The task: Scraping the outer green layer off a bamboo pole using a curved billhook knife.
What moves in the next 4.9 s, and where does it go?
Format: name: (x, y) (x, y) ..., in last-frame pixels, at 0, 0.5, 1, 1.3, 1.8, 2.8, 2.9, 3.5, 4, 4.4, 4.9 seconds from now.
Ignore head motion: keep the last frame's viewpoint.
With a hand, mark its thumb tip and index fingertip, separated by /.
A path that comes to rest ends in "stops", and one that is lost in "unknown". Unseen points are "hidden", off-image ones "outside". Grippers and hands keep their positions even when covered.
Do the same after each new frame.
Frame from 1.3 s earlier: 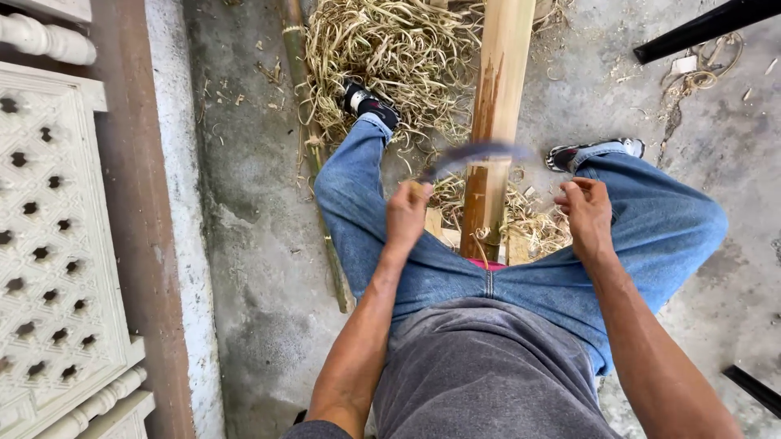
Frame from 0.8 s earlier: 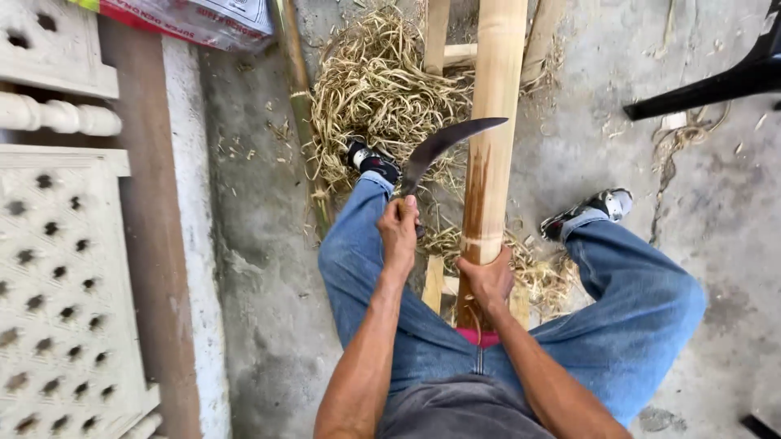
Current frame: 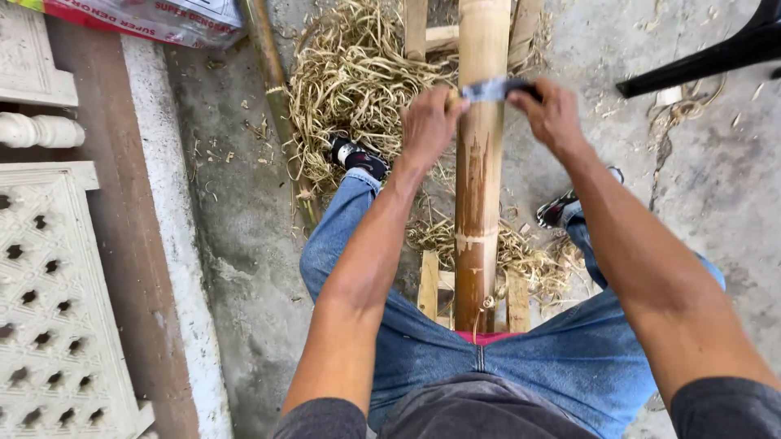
curved billhook knife: (487, 90) (487, 156) (481, 229) (477, 309) (470, 268) (477, 249) (474, 293) (479, 113) (480, 184) (484, 244) (482, 214)
left hand: (467, 103)/(451, 104) (469, 171)/(449, 163) (464, 242)/(446, 233) (463, 314)/(447, 306) (459, 276)/(441, 264) (462, 275)/(446, 266) (461, 299)/(444, 289) (460, 129)/(445, 128) (464, 196)/(447, 189) (468, 265)/(452, 261) (463, 225)/(448, 224)
right hand: (510, 96)/(522, 97) (504, 167)/(520, 168) (499, 233)/(517, 233) (499, 296)/(499, 286) (494, 254)/(504, 253) (494, 255)/(506, 255) (494, 283)/(507, 281) (504, 122)/(514, 123) (501, 188)/(520, 192) (505, 255)/(518, 256) (504, 214)/(511, 213)

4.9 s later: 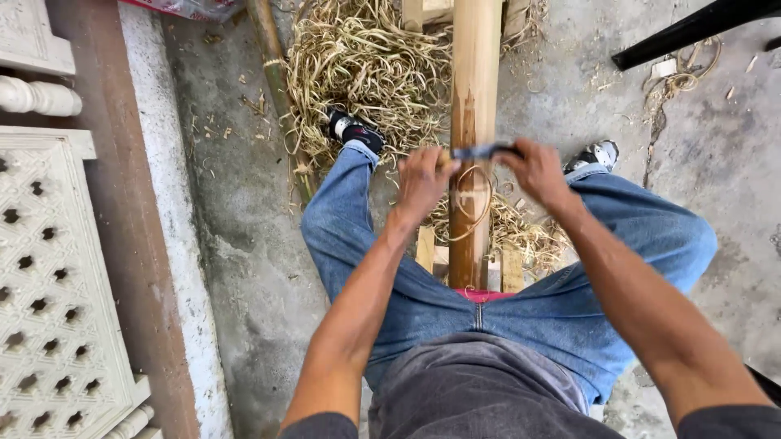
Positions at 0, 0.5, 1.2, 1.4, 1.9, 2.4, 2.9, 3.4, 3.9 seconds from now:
curved billhook knife: (476, 152) (477, 91) (469, 222) (472, 240) (479, 68) (477, 173) (478, 182) (484, 70) (479, 160)
left hand: (457, 162)/(443, 163) (461, 106)/(445, 104) (456, 238)/(443, 230) (456, 253)/(441, 250) (461, 85)/(447, 85) (459, 186)/(445, 181) (461, 193)/(446, 189) (466, 82)/(450, 82) (465, 172)/(450, 166)
right hand: (498, 152)/(505, 154) (501, 94)/(516, 98) (492, 231)/(512, 236) (490, 246)/(507, 247) (500, 73)/(517, 79) (494, 177)/(512, 182) (501, 187)/(513, 188) (506, 75)/(517, 70) (497, 166)/(511, 163)

